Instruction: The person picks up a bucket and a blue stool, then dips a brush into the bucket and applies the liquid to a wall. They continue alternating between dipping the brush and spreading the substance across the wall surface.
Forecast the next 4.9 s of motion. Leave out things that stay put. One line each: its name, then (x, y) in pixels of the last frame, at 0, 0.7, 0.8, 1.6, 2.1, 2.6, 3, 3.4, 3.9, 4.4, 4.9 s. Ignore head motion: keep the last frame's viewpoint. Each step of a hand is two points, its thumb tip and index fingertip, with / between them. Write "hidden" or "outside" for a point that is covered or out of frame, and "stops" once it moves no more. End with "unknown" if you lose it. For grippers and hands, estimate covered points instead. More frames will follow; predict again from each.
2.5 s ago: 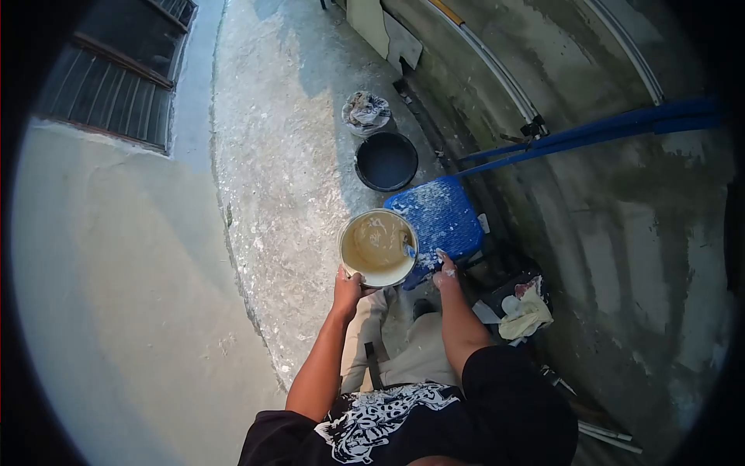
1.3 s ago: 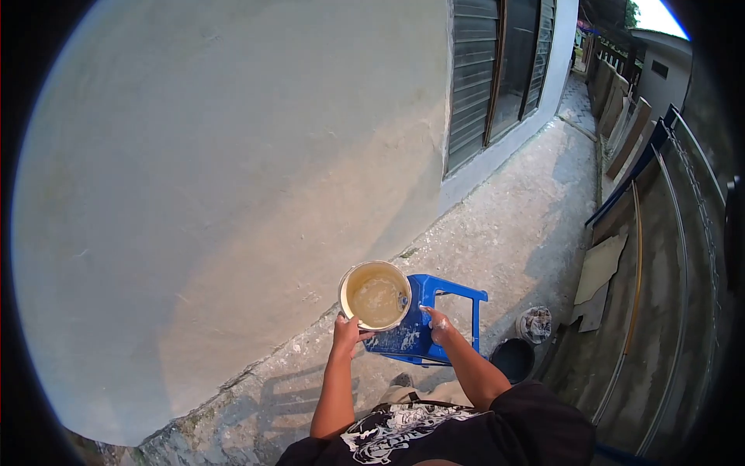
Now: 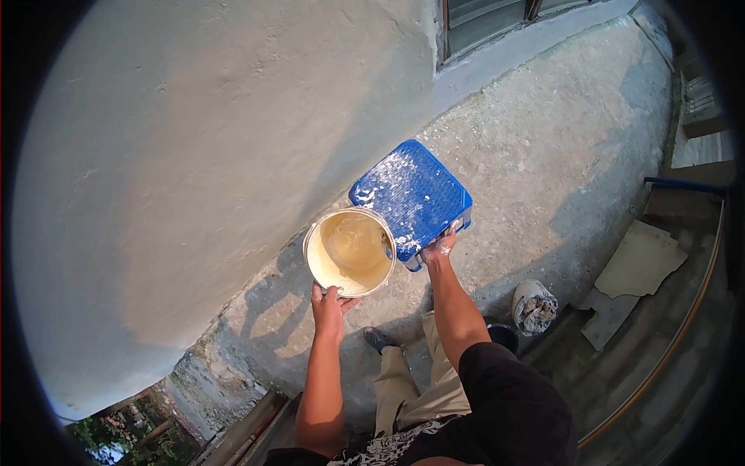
white paint bucket: (350, 252) (328, 289) (325, 296) (232, 422) (211, 451) (226, 440) (227, 438) (245, 415) (224, 429) (230, 440) (235, 437)
blue plastic stool: (411, 200) (373, 244) (374, 248) outside stops
blue-handled paintbrush: (387, 245) (354, 279) (350, 286) (247, 433) (228, 461) (244, 451) (242, 432) (212, 462) (216, 445) (236, 435) (225, 426)
left hand: (337, 287)/(329, 273) (319, 320)/(310, 306) (316, 326)/(307, 312) (241, 435)/(222, 407) (214, 452)/(198, 424) (224, 450)/(206, 422) (227, 449)/(203, 421) (234, 424)/(241, 410) (233, 442)/(205, 421) stops
right hand: (457, 220)/(434, 210) (408, 265)/(392, 260) (406, 272)/(392, 273) (260, 446)/(237, 420) outside/(185, 457) outside/(204, 454) (254, 441)/(247, 431) outside/(207, 459) (227, 453)/(217, 442) (242, 441)/(239, 433) (235, 434)/(230, 425)

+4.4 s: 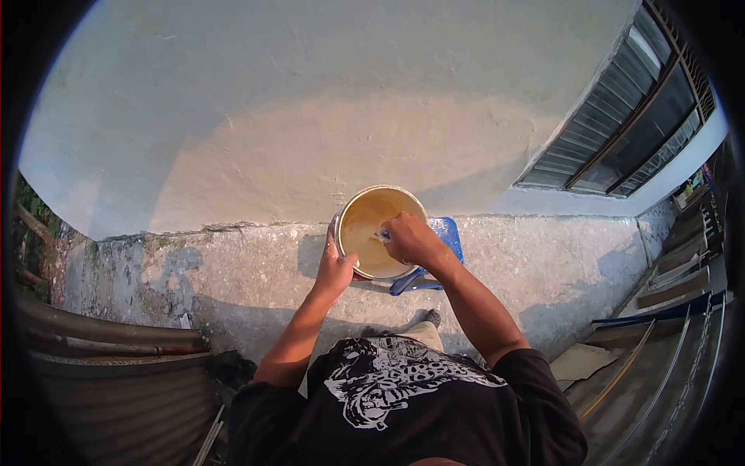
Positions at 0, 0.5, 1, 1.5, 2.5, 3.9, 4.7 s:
white paint bucket: (382, 232) (385, 234) (383, 226) (379, 218) (379, 208) (337, 115) (309, 111)
blue-handled paintbrush: (383, 235) (378, 223) (367, 222) (365, 227) (364, 225) (329, 109) (314, 123)
left hand: (355, 254)/(341, 219) (356, 252)/(341, 217) (355, 246)/(340, 212) (352, 237)/(337, 204) (352, 229)/(337, 199) (311, 138)/(300, 116) (287, 137)/(272, 117)
right hand: (390, 241)/(384, 237) (389, 232)/(384, 225) (371, 235)/(366, 223) (374, 232)/(369, 226) (371, 228)/(360, 218) (333, 113)/(327, 105) (319, 127)/(309, 119)

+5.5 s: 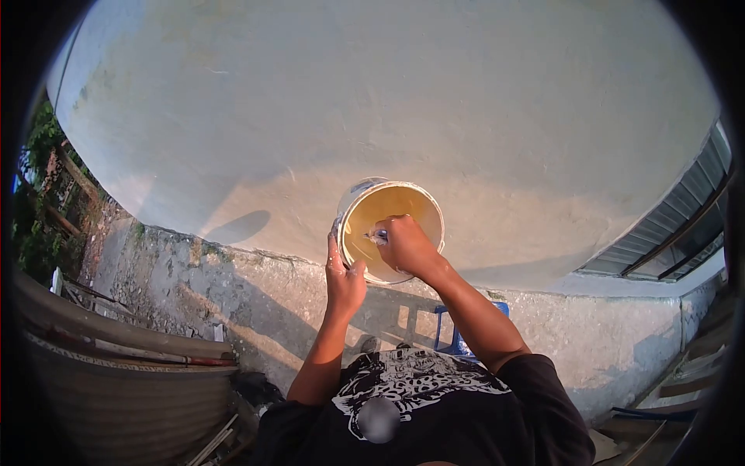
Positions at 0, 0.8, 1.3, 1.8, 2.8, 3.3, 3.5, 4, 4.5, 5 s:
white paint bucket: (390, 231) (378, 233) (378, 234) (379, 228) (379, 229) (379, 228) (375, 231) (379, 227) (387, 228) (391, 228)
blue-handled paintbrush: (378, 235) (380, 220) (362, 239) (374, 228) (376, 211) (362, 252) (369, 224) (374, 219) (372, 222) (374, 212)
left hand: (358, 260)/(341, 222) (349, 263)/(330, 225) (348, 265)/(328, 230) (346, 266)/(326, 231) (349, 259)/(328, 223) (349, 257)/(332, 221) (347, 258)/(328, 222) (352, 261)/(330, 226) (356, 259)/(337, 223) (357, 257)/(340, 218)
right hand: (385, 239)/(378, 228) (381, 231)/(375, 216) (375, 254)/(359, 240) (374, 230)/(377, 223) (371, 222)/(372, 209) (367, 254)/(352, 250) (378, 233)/(366, 223) (368, 220)/(372, 215) (373, 229)/(365, 216) (371, 222)/(365, 210)

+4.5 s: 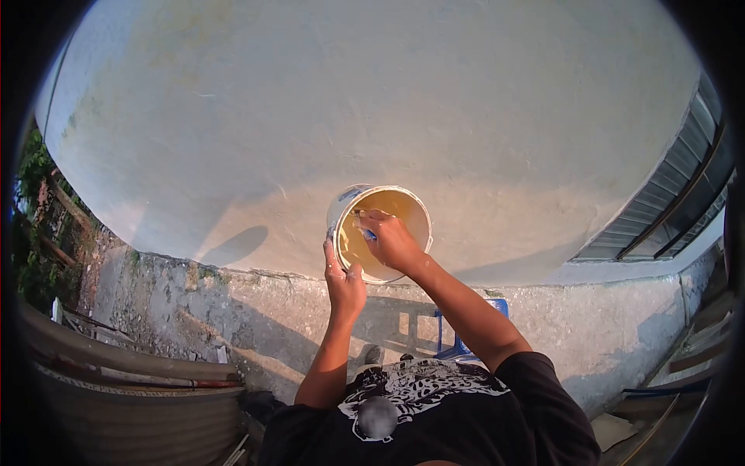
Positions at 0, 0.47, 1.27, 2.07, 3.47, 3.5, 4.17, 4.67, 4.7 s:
white paint bucket: (381, 233) (385, 232) (389, 232) (389, 233) (409, 244) (409, 243) (418, 239) (444, 234) (444, 235)
blue-handled paintbrush: (365, 228) (367, 219) (368, 236) (386, 229) (401, 221) (401, 220) (404, 221) (430, 220) (430, 220)
left hand: (354, 265)/(332, 232) (355, 263)/(335, 227) (356, 265)/(341, 227) (356, 262)/(336, 225) (369, 261)/(358, 224) (368, 260)/(358, 223) (378, 252)/(373, 213) (399, 245)/(395, 206) (400, 246)/(397, 207)
right hand: (368, 235)/(359, 224) (365, 229)/(358, 218) (375, 242)/(366, 233) (383, 230)/(388, 223) (396, 233)/(391, 218) (397, 232)/(393, 217) (403, 227)/(396, 213) (425, 228)/(432, 227) (422, 228)/(430, 227)

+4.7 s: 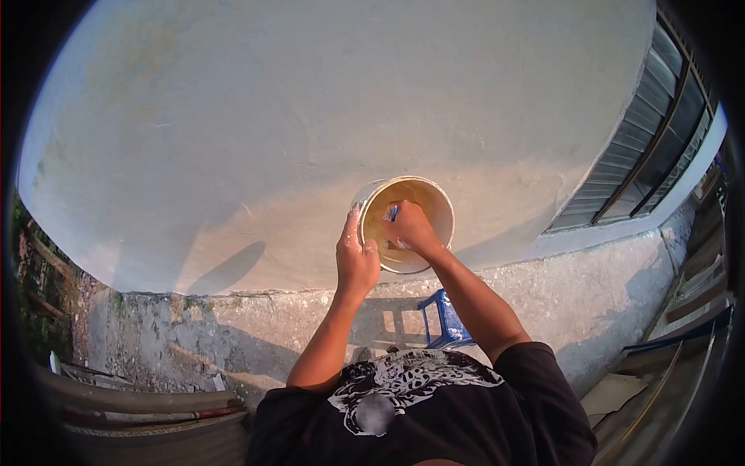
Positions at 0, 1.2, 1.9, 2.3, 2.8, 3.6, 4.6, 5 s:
white paint bucket: (405, 225) (398, 227) (435, 244) (475, 226) (526, 235) (546, 215) (493, 153) (490, 152)
blue-handled paintbrush: (391, 213) (379, 218) (416, 222) (512, 209) (566, 227) (587, 211) (511, 142) (502, 147)
left hand: (363, 242)/(354, 205) (359, 247)/(348, 209) (393, 250)/(393, 212) (437, 234)/(431, 194) (493, 242)/(489, 204) (523, 209)/(508, 180) (453, 133)/(457, 124) (449, 133)/(445, 128)
right hand: (384, 221)/(392, 220) (384, 227)/(375, 216) (418, 231)/(407, 220) (512, 221)/(509, 206) (573, 233)/(572, 224) (608, 200)/(606, 195) (519, 161)/(520, 144) (511, 165)/(508, 144)

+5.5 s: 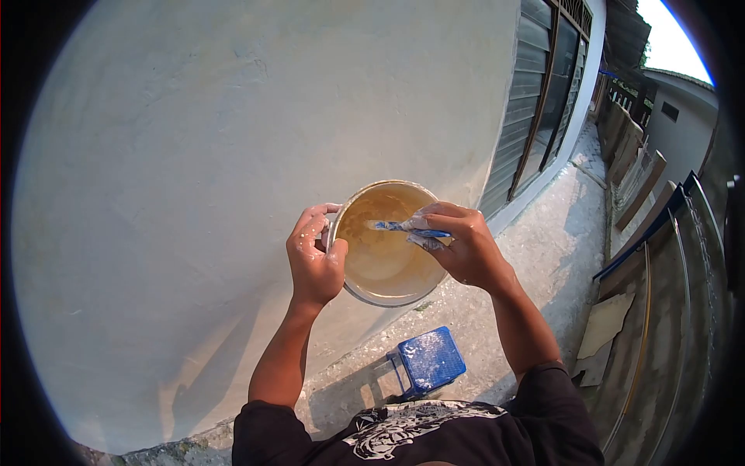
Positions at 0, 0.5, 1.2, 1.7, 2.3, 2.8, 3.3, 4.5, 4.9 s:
white paint bucket: (390, 242) (390, 233) (401, 152) (396, 152) (411, 154) (435, 160) (443, 161) (528, 73) (525, 30)
blue-handled paintbrush: (404, 227) (376, 210) (423, 108) (427, 107) (405, 133) (414, 138) (421, 143) (546, 63) (549, 32)
left hand: (333, 244)/(334, 233) (335, 236)/(329, 234) (342, 145)/(347, 128) (338, 146)/(343, 128) (357, 143)/(363, 129) (380, 153)/(378, 149) (393, 154)/(385, 153) (496, 66)/(497, 61) (495, 26)/(497, 22)
right hand: (419, 244)/(410, 225) (381, 220)/(375, 206) (433, 125)/(432, 101) (444, 102)/(443, 94) (419, 142)/(414, 122) (420, 149)/(416, 140) (426, 151)/(417, 142) (559, 61)/(557, 58) (559, 31)/(561, 29)

